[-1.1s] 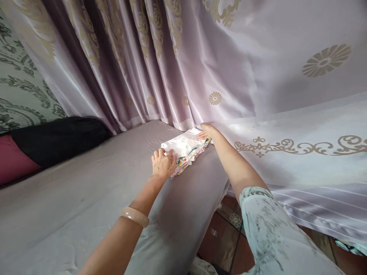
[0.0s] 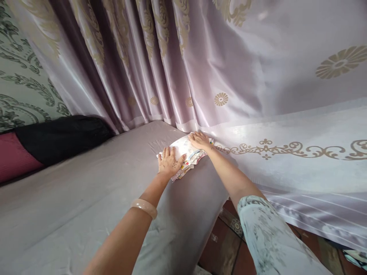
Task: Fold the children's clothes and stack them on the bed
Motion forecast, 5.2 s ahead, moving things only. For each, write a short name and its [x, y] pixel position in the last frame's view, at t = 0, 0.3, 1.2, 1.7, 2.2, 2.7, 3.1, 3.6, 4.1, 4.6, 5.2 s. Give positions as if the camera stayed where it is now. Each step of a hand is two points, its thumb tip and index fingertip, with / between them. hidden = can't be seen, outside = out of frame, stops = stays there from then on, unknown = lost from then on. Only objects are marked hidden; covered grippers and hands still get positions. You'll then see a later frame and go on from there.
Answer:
left hand: [184, 155]/[174, 148] [181, 160]/[173, 151] [41, 231]/[38, 225] outside outside outside outside outside unknown
right hand: [189, 135]/[190, 135] [179, 140]/[179, 138] [170, 148]/[169, 145] [163, 162]/[160, 154] unknown

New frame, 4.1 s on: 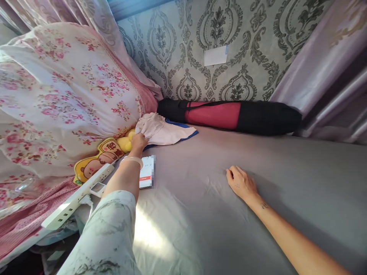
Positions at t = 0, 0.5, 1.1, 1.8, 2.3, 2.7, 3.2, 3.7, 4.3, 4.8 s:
white long-sleeved child's shirt: [164, 131] [162, 131] [169, 133] [195, 146] [206, 152] [206, 154] [206, 154] [211, 161] [234, 178] [259, 174]
left hand: [147, 139]/[144, 137] [148, 139]/[145, 139] [156, 126]/[159, 128] [217, 160]/[218, 162] [233, 177]/[233, 170] [197, 176]/[197, 174] [150, 175]/[150, 171] [155, 174]/[159, 170] [241, 210]/[227, 188] [252, 195]/[253, 182]
right hand: [229, 171]/[231, 176] [230, 171]/[231, 177] [230, 171]/[231, 176] [228, 172]/[228, 162] [229, 175]/[226, 161] [227, 176]/[222, 166] [226, 176]/[222, 168] [239, 184]/[230, 174] [261, 191]/[258, 187] [284, 160]/[280, 157]

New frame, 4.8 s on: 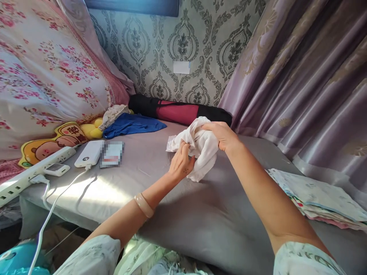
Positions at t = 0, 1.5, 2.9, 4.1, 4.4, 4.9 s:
white long-sleeved child's shirt: [198, 145] [203, 133] [209, 120] [201, 126] [204, 127] [195, 159]
left hand: [192, 156]/[192, 147] [185, 110]/[180, 112] [189, 87]/[187, 88] [178, 95]/[180, 93] [172, 84]/[171, 84] [182, 127]/[178, 129]
right hand: [201, 128]/[201, 128] [230, 118]/[230, 121] [244, 96]/[239, 100] [244, 106]/[238, 108] [253, 97]/[247, 106] [219, 134]/[224, 138]

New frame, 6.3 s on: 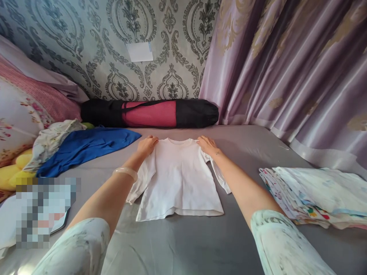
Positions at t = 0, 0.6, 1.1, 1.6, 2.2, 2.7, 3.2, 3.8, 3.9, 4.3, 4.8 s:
white long-sleeved child's shirt: [179, 177] [180, 178] [181, 178] [186, 179] [178, 177] stops
left hand: [157, 141]/[158, 141] [174, 150]/[170, 144] [174, 151]/[170, 144] [187, 155]/[187, 151] [199, 163]/[201, 157] [203, 163]/[202, 157] [207, 166]/[204, 158] stops
right hand: [198, 142]/[197, 143] [184, 148]/[187, 142] [194, 147]/[194, 141] [218, 184]/[222, 180] [237, 163]/[233, 162] [245, 148]/[241, 148] [247, 152]/[244, 152] [213, 146]/[211, 145] [211, 146]/[209, 145] [214, 145]/[210, 142] [209, 154]/[209, 148]

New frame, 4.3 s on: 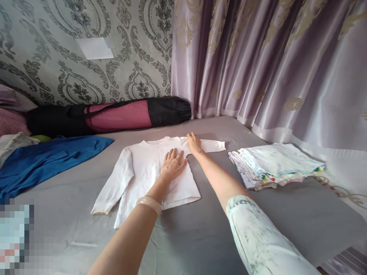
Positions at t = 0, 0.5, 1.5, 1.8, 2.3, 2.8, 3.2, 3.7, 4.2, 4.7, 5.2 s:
left hand: [186, 160]/[182, 152] [186, 160]/[182, 152] [187, 160]/[180, 150] [187, 160]/[180, 150] [169, 169]/[165, 160] [154, 180]/[155, 169] [129, 176]/[132, 170] [106, 186]/[103, 185] [110, 194]/[101, 195] [81, 183]/[77, 186] [59, 172]/[63, 170]
right hand: [190, 137]/[186, 136] [186, 147]/[186, 142] [178, 143]/[178, 138] [179, 144]/[180, 138] [169, 146]/[169, 138] [160, 145]/[165, 138] [148, 153]/[150, 144] [131, 152]/[136, 145] [131, 152]/[137, 145] [131, 152]/[134, 146] [128, 155]/[133, 146]

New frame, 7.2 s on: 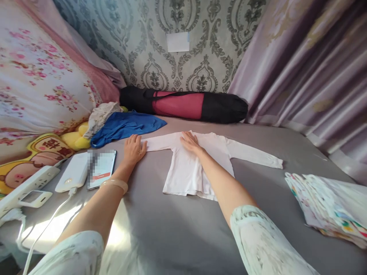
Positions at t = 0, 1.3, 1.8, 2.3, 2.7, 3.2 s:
left hand: [146, 143]/[142, 137] [173, 181]/[166, 184] [174, 185]/[175, 172] [170, 185]/[170, 181] [178, 163]/[170, 162] [169, 163]/[173, 156]
right hand: [182, 138]/[183, 133] [234, 191]/[235, 195] [234, 193]/[230, 180] [238, 198]/[231, 186] [219, 165]/[213, 163] [202, 166]/[202, 156]

